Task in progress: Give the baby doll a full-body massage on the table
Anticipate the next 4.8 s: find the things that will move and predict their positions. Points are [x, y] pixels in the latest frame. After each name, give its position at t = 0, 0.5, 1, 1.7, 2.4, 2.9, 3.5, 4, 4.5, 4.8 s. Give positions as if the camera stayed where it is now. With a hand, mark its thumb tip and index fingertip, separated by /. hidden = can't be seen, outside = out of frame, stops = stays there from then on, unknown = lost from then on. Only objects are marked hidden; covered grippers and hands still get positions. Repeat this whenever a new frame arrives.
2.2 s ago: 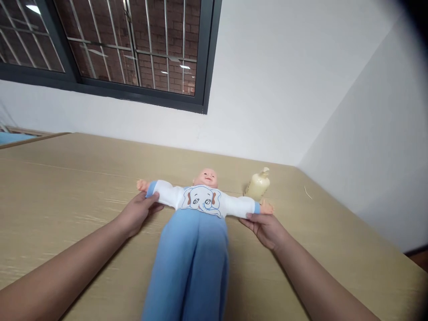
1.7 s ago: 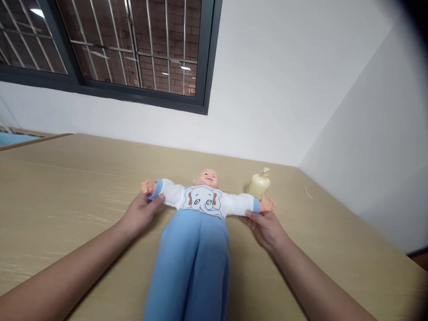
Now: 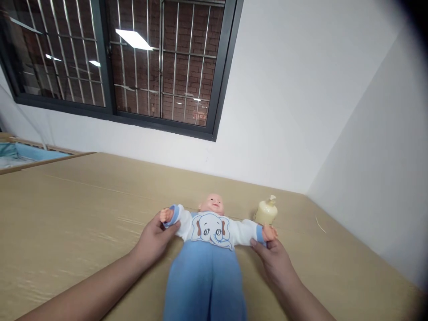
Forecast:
baby doll in blue and white elephant outfit: [209, 252] [211, 267] [208, 257] [209, 260] [208, 261] [207, 257] [208, 258] [209, 264] [208, 255] [207, 252]
left hand: [180, 221]/[180, 214] [183, 246]/[203, 229] [177, 216]/[175, 214] [188, 232]/[190, 217] [184, 240]/[197, 223] [172, 222]/[177, 216] [183, 231]/[186, 222] [180, 249]/[198, 229] [176, 221]/[177, 216] [171, 222]/[174, 215]
right hand: [252, 238]/[250, 226] [243, 261]/[229, 238] [257, 241]/[254, 228] [244, 248]/[241, 228] [244, 258]/[235, 232] [257, 244]/[251, 232] [247, 247]/[246, 228] [244, 264]/[224, 236] [256, 240]/[253, 226] [257, 241]/[253, 227]

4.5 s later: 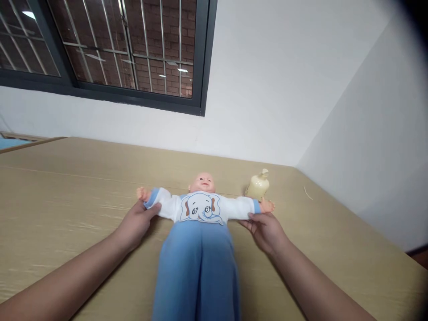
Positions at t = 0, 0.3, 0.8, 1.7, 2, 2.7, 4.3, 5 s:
baby doll in blue and white elephant outfit: [200, 232] [199, 229] [199, 228] [203, 246] [203, 241] [206, 238] [210, 243] [203, 243]
left hand: [163, 203]/[165, 199] [159, 204]/[162, 197] [162, 199]/[163, 196] [175, 228]/[193, 213] [174, 220]/[182, 206] [146, 219]/[154, 200] [181, 296]/[196, 250] [198, 262]/[211, 246]
right hand: [248, 214]/[245, 201] [249, 214]/[245, 202] [246, 207]/[244, 201] [235, 238]/[215, 220] [245, 223]/[241, 206] [254, 219]/[252, 203] [254, 213]/[260, 196] [239, 224]/[222, 209]

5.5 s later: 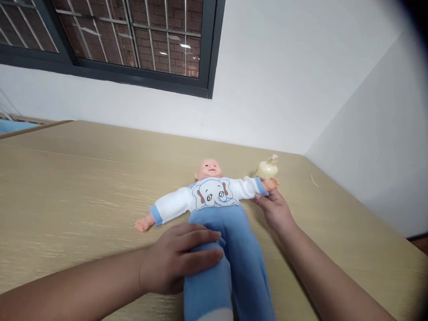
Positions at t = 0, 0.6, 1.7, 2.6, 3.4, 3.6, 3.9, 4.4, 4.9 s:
left hand: [204, 275]/[223, 257] [222, 296]/[240, 305] [207, 243]/[217, 230] [213, 286]/[226, 286] [203, 257]/[219, 238] [208, 247]/[221, 231] [208, 247]/[222, 231] [198, 265]/[210, 228] [210, 269]/[225, 270]
right hand: [255, 194]/[255, 181] [261, 199]/[258, 184] [231, 217]/[228, 191] [261, 192]/[256, 188] [235, 212]/[244, 179] [228, 216]/[234, 182] [227, 216]/[225, 187] [255, 190]/[258, 182] [258, 191]/[255, 185]

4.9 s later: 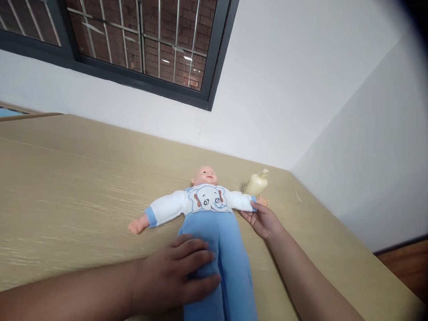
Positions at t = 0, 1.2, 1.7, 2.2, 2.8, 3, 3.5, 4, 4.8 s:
baby doll in blue and white elephant outfit: [209, 223] [212, 223] [215, 222] [216, 223] [216, 223] [214, 221] [213, 220] [214, 221] [218, 224]
left hand: [204, 278]/[219, 279] [204, 260]/[219, 240] [202, 275]/[220, 256] [203, 285]/[223, 278] [199, 285]/[220, 264] [200, 274]/[219, 251] [203, 267]/[220, 243] [200, 279]/[221, 267] [197, 275]/[217, 253]
right hand: [249, 202]/[247, 196] [229, 210]/[224, 196] [238, 205]/[234, 194] [259, 200]/[257, 192] [256, 202]/[260, 194] [239, 210]/[235, 194] [225, 221]/[223, 197] [257, 196]/[258, 191] [255, 200]/[257, 193]

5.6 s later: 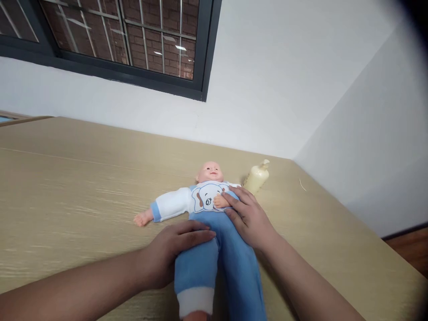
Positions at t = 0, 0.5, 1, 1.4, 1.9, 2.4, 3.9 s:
baby doll in blue and white elephant outfit: [213, 222] [216, 222] [217, 220] [212, 221] [211, 221] [213, 221] [205, 213]
left hand: [202, 266]/[218, 238] [197, 281]/[220, 270] [192, 276]/[218, 268] [194, 270]/[212, 246] [197, 259]/[216, 238] [193, 282]/[215, 267] unknown
right hand: [229, 209]/[223, 194] [260, 191]/[260, 186] unknown

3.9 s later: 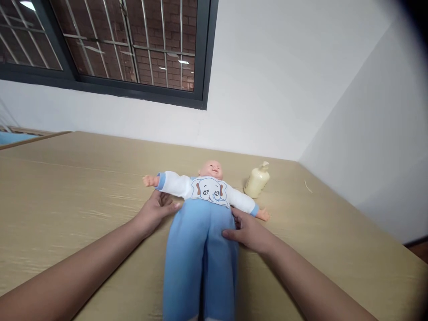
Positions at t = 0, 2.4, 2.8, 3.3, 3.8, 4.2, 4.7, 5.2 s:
baby doll in blue and white elephant outfit: [206, 215] [196, 217] [198, 232] [198, 231] [200, 238] [196, 233] [199, 228] [197, 228]
right hand: [223, 233]/[218, 212] [216, 277]/[205, 264] [214, 269]/[209, 241] [206, 248]/[207, 234] outside/[191, 312] [186, 317]/[184, 319] [218, 264]/[211, 243] [204, 257]/[203, 231]

